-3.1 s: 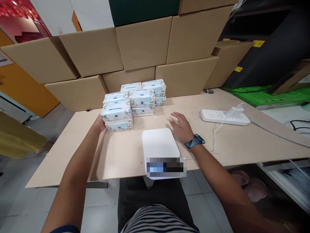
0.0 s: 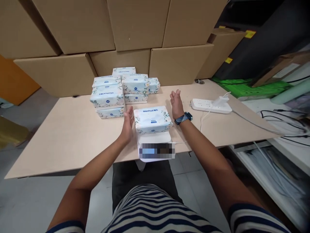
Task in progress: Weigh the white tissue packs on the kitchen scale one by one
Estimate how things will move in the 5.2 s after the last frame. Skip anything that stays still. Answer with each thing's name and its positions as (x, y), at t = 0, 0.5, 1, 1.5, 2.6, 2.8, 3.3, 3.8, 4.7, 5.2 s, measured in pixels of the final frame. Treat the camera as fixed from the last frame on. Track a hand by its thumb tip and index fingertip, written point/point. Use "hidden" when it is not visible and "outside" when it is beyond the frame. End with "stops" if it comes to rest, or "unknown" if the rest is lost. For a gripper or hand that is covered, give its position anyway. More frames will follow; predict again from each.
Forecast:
white floral Manhua tissue pack: (152, 120) (152, 120) (152, 120) (152, 120) (152, 120) (152, 120) (152, 120) (153, 122) (151, 108) (141, 107)
left hand: (122, 111)/(132, 104) (125, 117)/(133, 106) (126, 117)/(135, 107) (127, 119)/(135, 107) (124, 117)/(131, 106) (122, 115)/(129, 106) (125, 115)/(129, 104) (144, 140)/(133, 110) (140, 123)/(120, 107) (127, 116)/(113, 104)

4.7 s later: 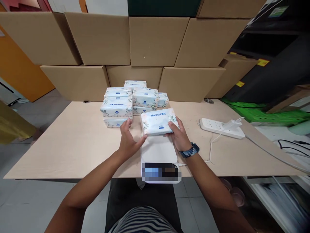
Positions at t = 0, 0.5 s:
white floral Manhua tissue pack: (159, 122) (149, 120)
left hand: (147, 137)/(129, 119) (135, 128)/(122, 115)
right hand: (168, 121)/(171, 114) (153, 119)/(155, 126)

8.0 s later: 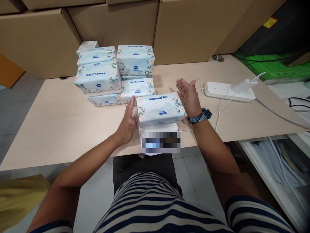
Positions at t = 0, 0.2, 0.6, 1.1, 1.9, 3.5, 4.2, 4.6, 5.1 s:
white floral Manhua tissue pack: (160, 109) (160, 109) (160, 109) (154, 111) (132, 80) (136, 77) stops
white floral Manhua tissue pack: hidden hidden hidden hidden hidden (124, 34) outside (171, 111) (157, 112)
left hand: (130, 123)/(133, 95) (130, 122)/(133, 95) (130, 122)/(131, 95) (149, 134)/(127, 98) (120, 111)/(117, 90) (114, 19)/(116, 26) outside (161, 133)/(146, 96) (138, 113)/(130, 98)
right hand: (195, 79)/(176, 75) (195, 80)/(176, 76) (198, 78)/(182, 73) (173, 117)/(175, 100) (145, 89)/(143, 75) (131, 17)/(132, 22) outside (183, 115)/(200, 76) (170, 120)/(173, 96)

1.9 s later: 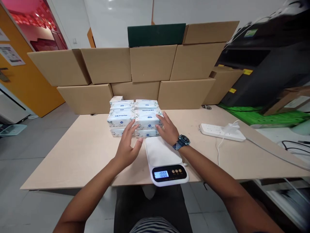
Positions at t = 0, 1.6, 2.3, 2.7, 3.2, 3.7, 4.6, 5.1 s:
white floral Manhua tissue pack: hidden (143, 93) (175, 88) (177, 143) (166, 143) stops
left hand: (141, 138)/(140, 125) (138, 86)/(139, 90) (157, 74)/(158, 78) (170, 158)/(158, 130) (153, 141)/(145, 131) (155, 141)/(152, 132) (144, 138)/(142, 132) (143, 137)/(140, 132)
right hand: (156, 126)/(155, 116) (148, 86)/(148, 88) (186, 70)/(186, 77) (185, 144)/(194, 120) (177, 150)/(178, 131) (181, 140)/(170, 134) (190, 137)/(181, 131) (190, 137)/(184, 130)

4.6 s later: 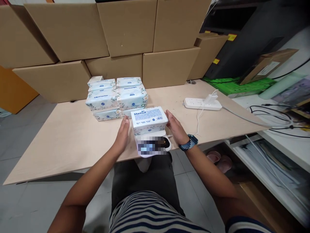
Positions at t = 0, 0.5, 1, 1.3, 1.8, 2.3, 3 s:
white floral Manhua tissue pack: (149, 120) (149, 120) (148, 118) (151, 120) (155, 121) (149, 125) (156, 95)
left hand: (126, 118)/(126, 114) (124, 118)/(123, 114) (132, 125)/(130, 111) (128, 137)/(129, 113) (144, 158)/(137, 118) (141, 138)/(126, 117) (120, 134)/(120, 117)
right hand: (169, 112)/(164, 108) (170, 111)/(166, 107) (165, 115)/(158, 106) (171, 120)/(169, 101) (179, 112)/(166, 100) (159, 128)/(158, 121) unknown

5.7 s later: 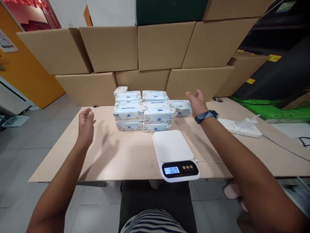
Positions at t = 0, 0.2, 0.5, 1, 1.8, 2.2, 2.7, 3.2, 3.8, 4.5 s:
white floral Manhua tissue pack: (158, 112) (158, 112) (158, 112) (158, 112) (158, 112) (158, 112) (158, 112) (158, 112) (160, 111) (175, 136)
left hand: (93, 111)/(91, 110) (99, 108)/(97, 107) (98, 99)/(99, 101) (103, 95)/(106, 98) (106, 116)/(109, 117) (106, 121)/(109, 122) (105, 120)/(108, 120) (133, 126)/(132, 117) (154, 120)/(146, 111) (140, 131)/(143, 128)

